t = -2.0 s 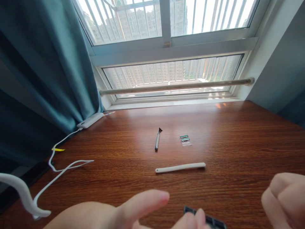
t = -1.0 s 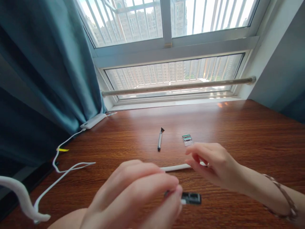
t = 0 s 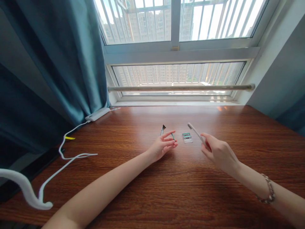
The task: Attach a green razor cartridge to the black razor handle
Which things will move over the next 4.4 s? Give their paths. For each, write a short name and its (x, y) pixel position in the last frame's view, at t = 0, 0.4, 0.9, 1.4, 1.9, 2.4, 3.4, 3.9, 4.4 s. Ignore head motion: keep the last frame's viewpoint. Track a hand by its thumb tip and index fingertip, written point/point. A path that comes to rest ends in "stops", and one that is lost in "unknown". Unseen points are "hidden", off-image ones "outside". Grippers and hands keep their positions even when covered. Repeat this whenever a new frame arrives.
green and black razor cartridge: (173, 137) (173, 140) (175, 143) (174, 143) (176, 144) stops
white toothbrush: (200, 137) (193, 143) (191, 145) (191, 147) (193, 143) (192, 143) (192, 143) (191, 147) (192, 145)
left hand: (175, 142)/(175, 131) (176, 145)/(176, 137) (176, 148)/(177, 139) (177, 148)/(176, 140) (178, 149)/(177, 140) (178, 151)/(178, 141) (177, 151)/(178, 140) (177, 149)/(179, 141) (178, 150)/(179, 146)
right hand: (204, 146)/(200, 138) (198, 148)/(190, 140) (198, 150)/(189, 142) (198, 150)/(190, 142) (198, 148)/(191, 140) (198, 148)/(191, 139) (199, 148)/(191, 140) (198, 152)/(190, 144) (199, 150)/(191, 141)

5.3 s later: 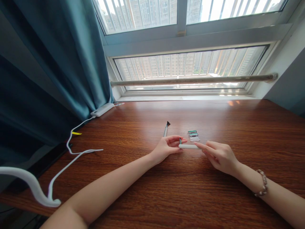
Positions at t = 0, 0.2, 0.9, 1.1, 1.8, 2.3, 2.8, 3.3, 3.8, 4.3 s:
white toothbrush: (198, 147) (199, 141) (198, 146) (200, 142) (199, 143) (198, 144) (198, 145) (199, 141) (199, 145) (199, 146)
left hand: (183, 152)/(183, 139) (184, 153)/(184, 138) (184, 150)/(183, 141) (183, 150)/(183, 145) (182, 147)/(180, 139) (182, 148)/(181, 138) (182, 147)/(182, 133) (184, 152)/(184, 137) (183, 150)/(182, 139) (183, 150)/(181, 140)

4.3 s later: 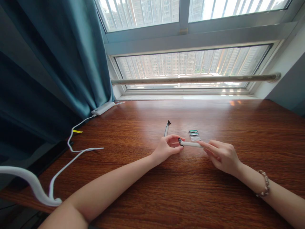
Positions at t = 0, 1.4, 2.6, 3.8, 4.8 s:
green and black razor cartridge: (181, 142) (184, 148) (183, 144) (181, 141) (178, 141)
left hand: (184, 149)/(182, 140) (185, 158)/(185, 145) (185, 151)/(187, 139) (183, 145)/(183, 141) (181, 144)/(181, 141)

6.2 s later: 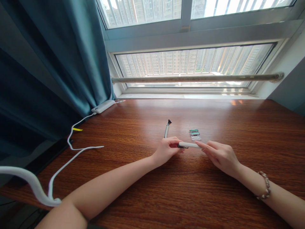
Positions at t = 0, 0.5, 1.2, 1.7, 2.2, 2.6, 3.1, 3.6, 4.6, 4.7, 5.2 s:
green and black razor cartridge: (183, 146) (183, 147) (181, 142) (184, 139) (183, 143) (182, 140) (180, 136) (181, 139) stops
white toothbrush: (198, 146) (197, 150) (199, 143) (201, 140) (200, 144) (201, 141) (199, 146) (200, 144) (199, 145) (199, 141) (199, 144)
left hand: (184, 150)/(187, 146) (185, 152)/(188, 148) (183, 146)/(185, 140) (182, 143)/(186, 135) (184, 151)/(185, 139) (183, 146)/(185, 138) (179, 141)/(179, 133) (182, 146)/(181, 135) (183, 147)/(180, 136) stops
right hand: (206, 152)/(197, 143) (205, 154)/(195, 147) (207, 150)/(198, 140) (207, 147)/(200, 138) (208, 150)/(199, 140) stops

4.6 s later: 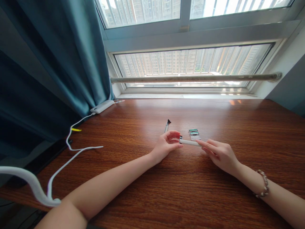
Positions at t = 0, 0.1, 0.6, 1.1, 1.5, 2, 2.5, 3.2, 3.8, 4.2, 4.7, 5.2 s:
green and black razor cartridge: (181, 139) (181, 140) (181, 141) (181, 141) (180, 141) (180, 141) (182, 141) (182, 144) (182, 144) (182, 146) stops
left hand: (182, 147)/(180, 136) (182, 147)/(180, 136) (184, 148)/(181, 136) (184, 149)/(182, 137) (184, 149)/(182, 137) (185, 150)/(182, 137) (184, 150)/(184, 137) (185, 151)/(186, 143) (186, 155)/(187, 140) (186, 153)/(187, 141) (185, 150)/(186, 145) (185, 152)/(185, 137)

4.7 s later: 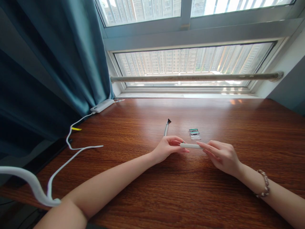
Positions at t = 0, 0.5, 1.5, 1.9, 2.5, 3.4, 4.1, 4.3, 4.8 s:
green and black razor cartridge: (183, 146) (184, 148) (180, 139) (182, 142) (189, 152) (190, 152) (193, 164) (194, 161) (192, 155)
white toothbrush: (200, 147) (200, 146) (220, 131) (222, 132) (226, 135) stops
left hand: (186, 149)/(186, 145) (186, 152)/(185, 137) (184, 147)/(183, 134) (186, 149)/(185, 136) (192, 163)/(193, 145) (192, 163)/(193, 147) (189, 151)/(189, 154) (190, 156)/(192, 157) (190, 154)/(191, 154)
right hand: (207, 152)/(198, 143) (207, 152)/(197, 142) (221, 133)/(218, 130) (214, 135)/(212, 130) (192, 156)/(190, 158) (193, 154)/(192, 156) (191, 165)/(194, 160) (194, 163)/(195, 162) (195, 154)/(192, 154)

